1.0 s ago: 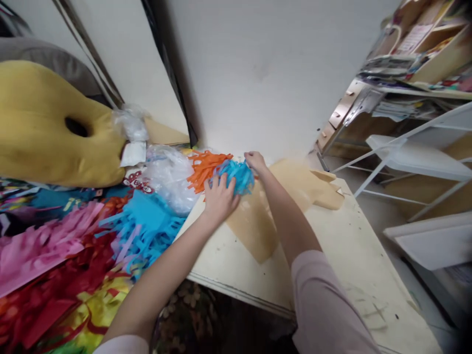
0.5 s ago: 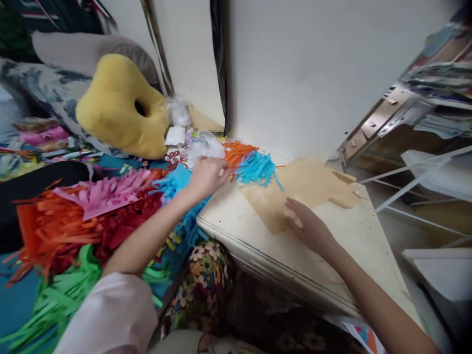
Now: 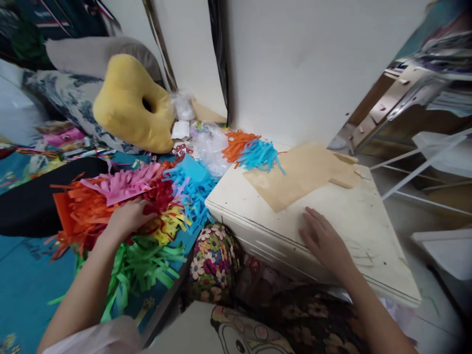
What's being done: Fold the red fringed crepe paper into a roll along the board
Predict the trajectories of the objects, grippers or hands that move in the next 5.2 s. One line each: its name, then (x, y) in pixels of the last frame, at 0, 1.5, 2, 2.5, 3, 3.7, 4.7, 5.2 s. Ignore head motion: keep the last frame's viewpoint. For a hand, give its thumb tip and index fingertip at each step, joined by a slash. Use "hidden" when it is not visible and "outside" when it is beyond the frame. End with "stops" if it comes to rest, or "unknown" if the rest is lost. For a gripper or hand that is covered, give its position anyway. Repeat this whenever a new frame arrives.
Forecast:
red fringed crepe paper sheet: (151, 204) hidden hidden (180, 150) (284, 225) (299, 242) outside (305, 303)
right hand: (302, 229)/(300, 214) (306, 228)/(303, 221) (306, 228)/(302, 223) (312, 224)/(308, 215) (308, 247)/(302, 231) (354, 255)/(352, 253) (380, 320)/(364, 313) unknown

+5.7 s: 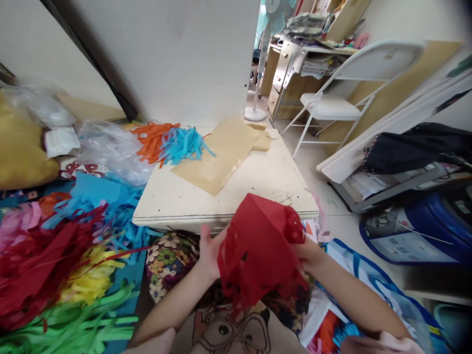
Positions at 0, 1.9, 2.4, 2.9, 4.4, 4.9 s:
red fringed crepe paper sheet: (258, 246) (243, 200) (237, 189) (227, 185) (241, 193) (239, 194)

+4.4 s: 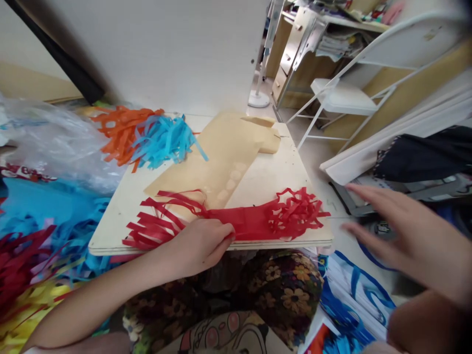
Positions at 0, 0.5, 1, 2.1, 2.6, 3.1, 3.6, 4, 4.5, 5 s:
left hand: (232, 238)/(226, 246) (232, 225)/(222, 240) (230, 215)/(220, 227) (228, 207)/(208, 221) (228, 207)/(212, 215) (231, 210)/(227, 217) (236, 230)/(228, 216) (231, 234)/(226, 222) (230, 227)/(223, 222) (226, 220)/(223, 220)
right hand: (340, 219)/(335, 191) (244, 236)/(236, 228) (259, 220)/(266, 227) (257, 210)/(273, 222) (257, 211)/(266, 215) (253, 217)/(248, 217) (257, 223)/(258, 218) (257, 228)/(259, 221) (265, 228)/(266, 229) (263, 230)/(264, 228)

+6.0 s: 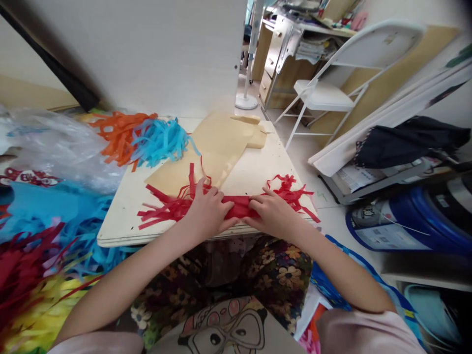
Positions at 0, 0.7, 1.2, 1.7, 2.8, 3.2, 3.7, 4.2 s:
left hand: (239, 217)/(230, 206) (235, 201)/(225, 205) (231, 209)/(225, 205) (227, 213)/(223, 210) (220, 212)/(219, 213) (230, 218)/(229, 207) (237, 220)/(235, 212) (258, 233)/(243, 207)
right hand: (243, 216)/(250, 211) (242, 203)/(248, 201) (246, 213)/(247, 202) (252, 217)/(255, 209) (259, 214)/(260, 215) (254, 219)/(256, 217) (239, 221)/(236, 203) (242, 236)/(247, 204)

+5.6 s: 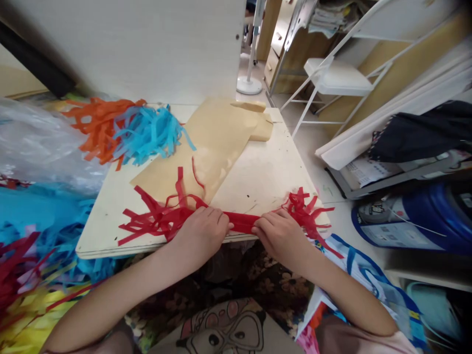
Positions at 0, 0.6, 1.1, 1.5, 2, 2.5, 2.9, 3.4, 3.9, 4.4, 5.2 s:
left hand: (229, 223)/(220, 228) (223, 213)/(213, 222) (224, 210)/(221, 213) (231, 234)/(230, 219) (237, 249)/(239, 223) (252, 247)/(247, 224) (235, 238)/(238, 234) (224, 227)/(217, 232) (223, 225)/(215, 231) (222, 225)/(215, 232) (224, 245)/(234, 229)
right hand: (254, 225)/(258, 231) (262, 213)/(272, 219) (263, 210)/(270, 215) (245, 232)/(237, 209) (265, 232)/(254, 211) (261, 237)/(256, 213) (252, 238)/(249, 235) (257, 222)/(264, 224) (262, 218)/(271, 217) (260, 216)/(271, 218) (249, 238)/(241, 218)

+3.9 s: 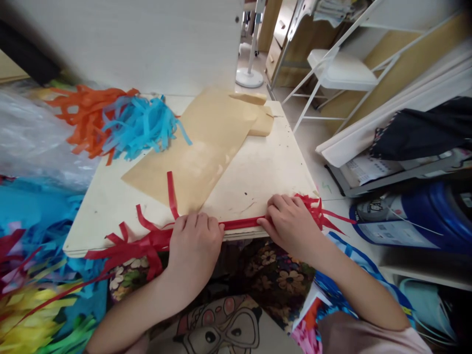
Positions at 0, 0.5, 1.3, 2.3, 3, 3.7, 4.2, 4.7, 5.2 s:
red fringed crepe paper sheet: (239, 224) (238, 223) (231, 226) (237, 231) (237, 227) (238, 226) (237, 226) (229, 227) (237, 226)
left hand: (219, 224)/(211, 230) (218, 224)/(211, 230) (220, 245)/(231, 228) (228, 235)/(231, 235) (220, 228)/(214, 235) (221, 224)/(213, 232) (223, 227)/(228, 228) (222, 250)/(230, 230) (223, 249)/(232, 230)
right hand: (260, 217)/(270, 216) (258, 214)/(269, 216) (246, 238)/(238, 216) (247, 235)/(243, 232) (256, 224)/(259, 223) (255, 220)/(261, 217) (253, 220)/(253, 221) (248, 250)/(239, 223) (260, 235)/(253, 217)

